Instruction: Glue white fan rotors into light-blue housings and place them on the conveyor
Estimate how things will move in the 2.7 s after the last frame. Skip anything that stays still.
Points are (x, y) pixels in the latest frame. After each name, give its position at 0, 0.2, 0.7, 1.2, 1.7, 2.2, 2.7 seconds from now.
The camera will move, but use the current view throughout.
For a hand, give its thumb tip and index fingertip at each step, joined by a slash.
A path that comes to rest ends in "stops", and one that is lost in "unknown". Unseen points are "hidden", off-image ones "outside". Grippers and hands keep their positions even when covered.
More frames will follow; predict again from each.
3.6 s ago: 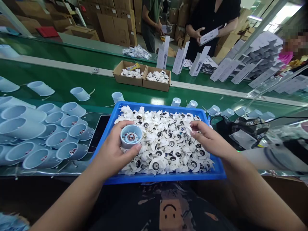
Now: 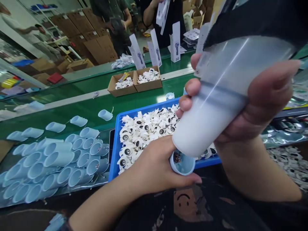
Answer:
light-blue fan housing: (183, 162) (181, 160) (166, 149) (137, 140) (140, 148) (165, 152) (168, 150)
white glue dispenser bottle with green top and black tape: (231, 87) (226, 89) (246, 90) (269, 91) stops
white fan rotor: hidden hidden hidden hidden hidden (182, 141) (174, 146)
left hand: (199, 181)/(193, 152) (194, 175)/(188, 151) (178, 166)/(176, 136) (150, 145)/(143, 131) (152, 155)/(144, 138) (173, 166)/(170, 139) (175, 159)/(173, 138)

